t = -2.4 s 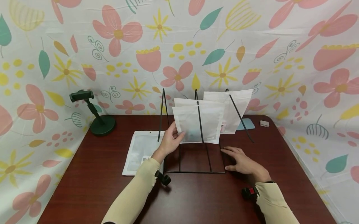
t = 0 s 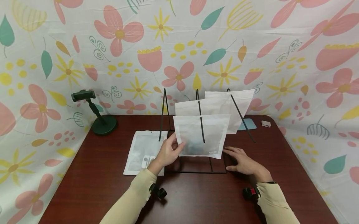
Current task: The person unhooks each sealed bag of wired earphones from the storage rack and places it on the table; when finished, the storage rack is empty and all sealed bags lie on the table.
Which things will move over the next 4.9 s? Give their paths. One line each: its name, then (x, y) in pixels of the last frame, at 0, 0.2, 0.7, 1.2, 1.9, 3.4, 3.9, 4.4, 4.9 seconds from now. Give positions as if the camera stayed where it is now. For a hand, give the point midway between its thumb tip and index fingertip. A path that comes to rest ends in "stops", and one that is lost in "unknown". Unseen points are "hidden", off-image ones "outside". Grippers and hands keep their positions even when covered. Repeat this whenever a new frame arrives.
white sealed bag with mint green earphones: (201, 136) (202, 137) (202, 140) (202, 143) (202, 145) (203, 152) (204, 155) (205, 161) (203, 163)
left hand: (191, 140) (192, 141) (192, 144) (192, 147) (192, 149) (191, 157) (191, 159) (191, 164) (190, 168)

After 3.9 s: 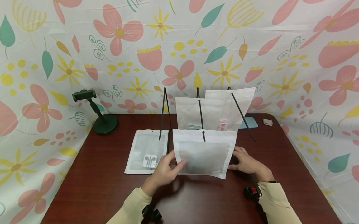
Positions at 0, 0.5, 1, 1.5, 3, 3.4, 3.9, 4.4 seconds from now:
white sealed bag with mint green earphones: (204, 154) (205, 160) (204, 162) (198, 164) (153, 161) (139, 160) (124, 157) (115, 153)
left hand: (191, 158) (191, 163) (191, 167) (186, 168) (143, 166) (130, 165) (117, 162) (106, 159)

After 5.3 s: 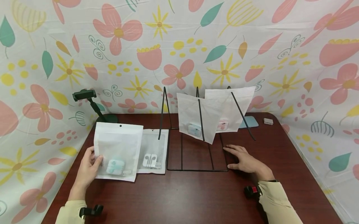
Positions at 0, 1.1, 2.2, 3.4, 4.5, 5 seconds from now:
left hand: (106, 152) (110, 151) (107, 154) (109, 158) (111, 155) (124, 148)

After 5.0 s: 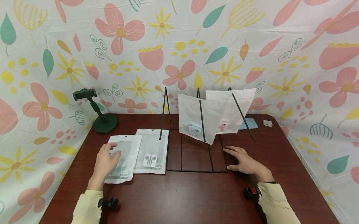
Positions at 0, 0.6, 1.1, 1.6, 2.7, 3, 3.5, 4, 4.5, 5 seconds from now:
left hand: (124, 148) (139, 140) (151, 136) (161, 132) (177, 127) (181, 125) (183, 122) (185, 120) (187, 118) (190, 121)

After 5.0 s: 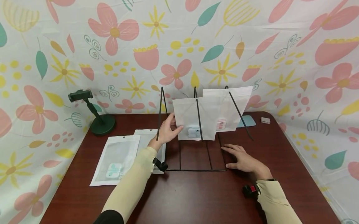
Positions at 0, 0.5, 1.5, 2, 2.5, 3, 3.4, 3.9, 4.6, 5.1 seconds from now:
white sealed bag with light blue earphones: (196, 119) (196, 120) (195, 126) (195, 131) (197, 136) (197, 142) (197, 146) (198, 152) (199, 158) (199, 164)
left hand: (188, 121) (188, 124) (187, 131) (187, 136) (187, 141) (188, 146) (188, 150) (188, 155) (188, 162) (188, 166)

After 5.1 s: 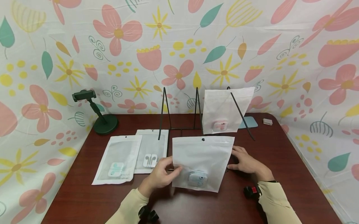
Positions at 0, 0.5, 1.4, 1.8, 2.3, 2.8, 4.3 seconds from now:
white sealed bag with light blue earphones: (201, 164) (196, 168) (162, 165) (145, 161) (117, 159) (107, 165) (81, 167)
left hand: (190, 166) (184, 171) (152, 169) (137, 169) (110, 168) (96, 170) (69, 162)

